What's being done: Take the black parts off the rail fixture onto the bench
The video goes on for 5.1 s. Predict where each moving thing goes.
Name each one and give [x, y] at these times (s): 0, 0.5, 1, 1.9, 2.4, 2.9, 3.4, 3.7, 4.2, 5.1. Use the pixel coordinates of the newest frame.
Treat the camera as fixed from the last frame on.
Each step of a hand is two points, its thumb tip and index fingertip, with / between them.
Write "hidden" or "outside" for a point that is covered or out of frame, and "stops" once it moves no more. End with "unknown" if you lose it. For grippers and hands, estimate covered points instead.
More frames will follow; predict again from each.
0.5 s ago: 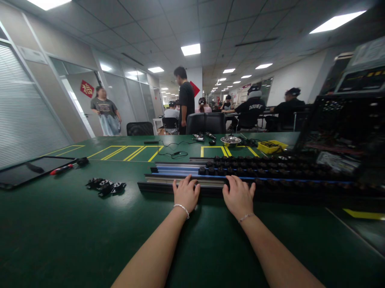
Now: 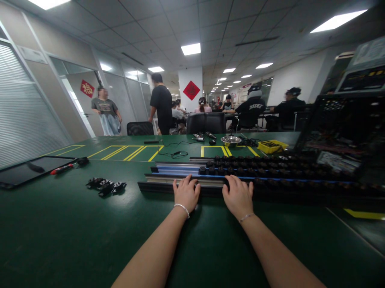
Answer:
small black plastic part: [229, 182] [227, 182] [226, 182] [225, 182] [224, 182] [223, 182] [222, 182] [221, 182] [222, 182] [215, 182]
right hand: [226, 185]/[226, 177] [226, 185]/[225, 177] [225, 185]/[224, 177] [224, 186]/[224, 177] [223, 186]/[223, 177] [222, 187]/[221, 177] [221, 187]/[220, 178] [221, 187]/[219, 177] [223, 186]/[224, 178] [217, 190]/[216, 179]

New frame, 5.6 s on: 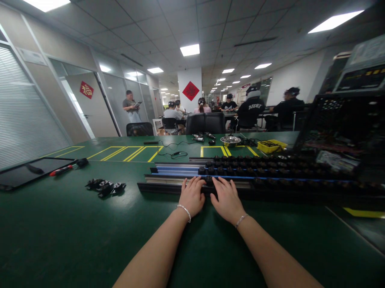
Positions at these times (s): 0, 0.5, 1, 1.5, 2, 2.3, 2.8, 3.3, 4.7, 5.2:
small black plastic part: [208, 181] [206, 180] [205, 180] [203, 180] [200, 179] [196, 179] [195, 179] [192, 178] [179, 178] [175, 178]
left hand: [202, 194]/[206, 184] [204, 198]/[211, 183] [205, 197]/[211, 181] [205, 197]/[210, 181] [202, 195]/[205, 181] [201, 194]/[202, 182] [200, 195]/[201, 179] [197, 194]/[197, 179] [183, 191]/[184, 178] [179, 190]/[180, 178]
right hand: [213, 193]/[212, 179] [214, 196]/[209, 179] [220, 194]/[217, 179] [220, 194]/[217, 184] stops

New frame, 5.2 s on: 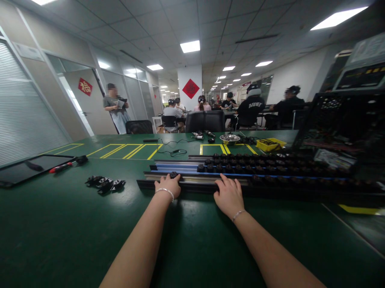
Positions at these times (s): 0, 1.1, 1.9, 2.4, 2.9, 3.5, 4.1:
small black plastic part: [174, 175] [166, 175] [163, 175] [162, 175] [155, 174] [149, 174] [146, 174]
left hand: [178, 187]/[179, 175] [170, 185]/[171, 175] [169, 184]/[169, 174] [167, 183]/[167, 174] [162, 180]/[162, 174] [158, 179]/[158, 173] [152, 173]/[152, 174]

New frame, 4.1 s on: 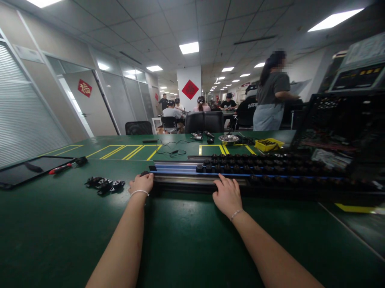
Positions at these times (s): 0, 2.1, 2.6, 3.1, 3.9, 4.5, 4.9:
small black plastic part: [145, 174] [133, 176] [122, 180] [81, 200] stops
left hand: [152, 174]/[151, 175] [137, 174]/[133, 173] [131, 175]/[130, 173] [117, 178]/[115, 177] [203, 194]/[201, 180] [199, 193]/[202, 181] [199, 194]/[202, 181]
right hand: [218, 191]/[213, 184] [218, 191]/[214, 184] [217, 192]/[213, 184] [217, 191]/[213, 184] [218, 189]/[214, 182] [243, 182]/[252, 172] [242, 182]/[249, 171]

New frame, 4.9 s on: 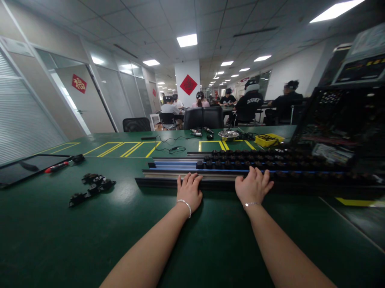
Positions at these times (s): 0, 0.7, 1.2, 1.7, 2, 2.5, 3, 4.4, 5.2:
small black plastic part: [248, 174] [244, 174] [242, 174] [241, 174] [241, 174] [240, 174] [238, 174] [233, 174] [227, 175]
right hand: [243, 178]/[250, 167] [241, 177]/[244, 168] [239, 177]/[239, 169] [238, 177]/[237, 169] [237, 177]/[236, 169] [237, 177]/[235, 169] [236, 177]/[234, 169] [232, 178]/[230, 169] [226, 179]/[225, 170]

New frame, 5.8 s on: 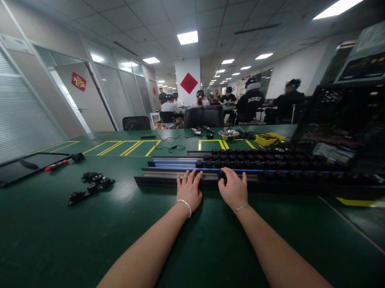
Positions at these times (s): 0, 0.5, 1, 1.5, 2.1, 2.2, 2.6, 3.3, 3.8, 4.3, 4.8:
small black plastic part: [223, 174] [220, 175] [216, 176] [214, 175] [210, 175] [209, 175] [204, 174] [202, 173] [200, 174] [195, 173] [191, 172]
left hand: [198, 191]/[202, 173] [198, 191]/[202, 173] [199, 193]/[203, 173] [201, 193]/[206, 175] [203, 194]/[210, 177] [203, 194]/[209, 177] [205, 194]/[208, 177] [204, 193]/[207, 175] [204, 192]/[207, 175] [201, 190]/[201, 174] [196, 188]/[196, 174]
right hand: [224, 179]/[221, 169] [221, 180]/[219, 172] [220, 181]/[217, 172] [219, 182]/[215, 172] [215, 186]/[209, 173] [214, 186]/[208, 173] [211, 190]/[203, 176] [218, 187]/[215, 172] [217, 187]/[214, 178] stops

